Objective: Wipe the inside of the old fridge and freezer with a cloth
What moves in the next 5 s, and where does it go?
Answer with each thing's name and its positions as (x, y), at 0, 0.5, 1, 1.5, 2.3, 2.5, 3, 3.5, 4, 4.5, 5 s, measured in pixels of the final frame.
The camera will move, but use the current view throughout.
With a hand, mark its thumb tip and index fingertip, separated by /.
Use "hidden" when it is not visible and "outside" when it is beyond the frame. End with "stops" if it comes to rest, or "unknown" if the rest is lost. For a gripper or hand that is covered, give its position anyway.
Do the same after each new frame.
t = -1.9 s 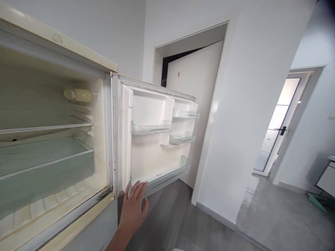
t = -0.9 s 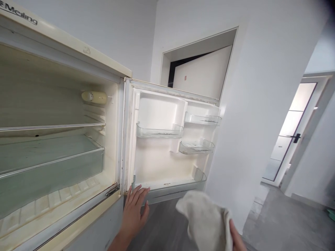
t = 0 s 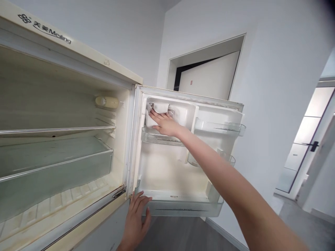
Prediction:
white cleaning cloth: (159, 115) (168, 111) (173, 110) (173, 123) (170, 118) (154, 119) (153, 118) (171, 109) (146, 129) (175, 129) (161, 138)
right hand: (154, 127)/(150, 114) (175, 121)/(164, 112) (184, 119)/(173, 112) (182, 119)/(176, 120) (173, 109)/(170, 110) (154, 109)/(151, 111) (153, 106)/(150, 110) (169, 103)/(165, 100) (147, 141)/(152, 134) (177, 129)/(183, 139) (149, 129)/(155, 137)

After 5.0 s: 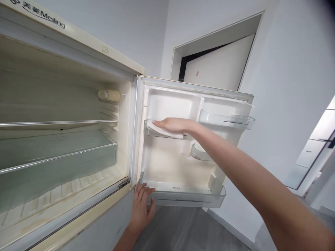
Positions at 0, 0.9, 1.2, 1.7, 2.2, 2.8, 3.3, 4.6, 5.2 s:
white cleaning cloth: (163, 130) (166, 127) (163, 127) (153, 125) (191, 120) (231, 116) (181, 125) (163, 143) (183, 147)
right hand: (151, 121)/(157, 129) (171, 122)/(177, 130) (164, 124)/(171, 133) (153, 121)/(159, 128) (186, 112)/(189, 122) (254, 138)/(258, 119) (177, 138)/(183, 122) (166, 149)/(160, 144) (177, 153)/(181, 142)

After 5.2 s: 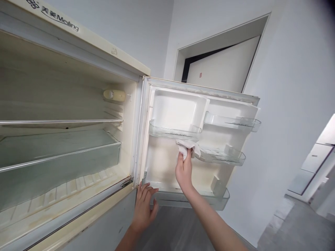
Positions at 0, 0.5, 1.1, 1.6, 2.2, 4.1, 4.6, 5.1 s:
white cleaning cloth: (187, 148) (170, 143) (175, 150) (270, 152) (210, 94) hidden (224, 115) hidden
right hand: (181, 153)/(185, 143) (164, 145)/(166, 139) (175, 146)/(173, 141) (292, 159)/(282, 149) (199, 99)/(202, 95) unknown

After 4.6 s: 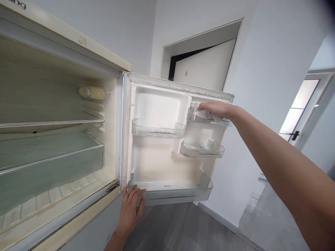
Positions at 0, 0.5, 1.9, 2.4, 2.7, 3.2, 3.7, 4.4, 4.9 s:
white cleaning cloth: (206, 113) hidden (256, 100) (245, 99) (255, 111) (253, 125) (240, 128) (225, 132) (203, 131)

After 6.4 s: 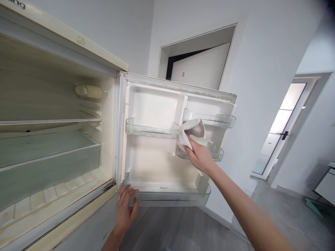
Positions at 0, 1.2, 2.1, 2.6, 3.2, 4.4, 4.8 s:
white cleaning cloth: (192, 132) (188, 133) (194, 131) (203, 132) (191, 129) (187, 131) (203, 137)
right hand: (187, 146)/(185, 131) (185, 141)/(180, 137) (188, 135)/(192, 125) (196, 133)/(202, 126) (184, 135)/(182, 128) (187, 138)/(183, 140) (203, 140)/(201, 140)

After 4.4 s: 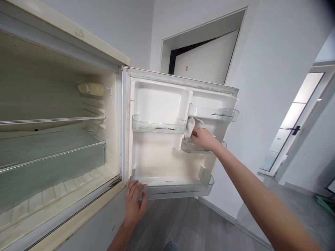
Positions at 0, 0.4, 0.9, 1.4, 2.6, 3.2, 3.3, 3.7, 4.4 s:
white cleaning cloth: (192, 127) (209, 133) (199, 139) (187, 146) (226, 138) (191, 151) (190, 151) (211, 145) (227, 135)
right hand: (192, 135)/(188, 136) (209, 136)/(207, 136) unknown

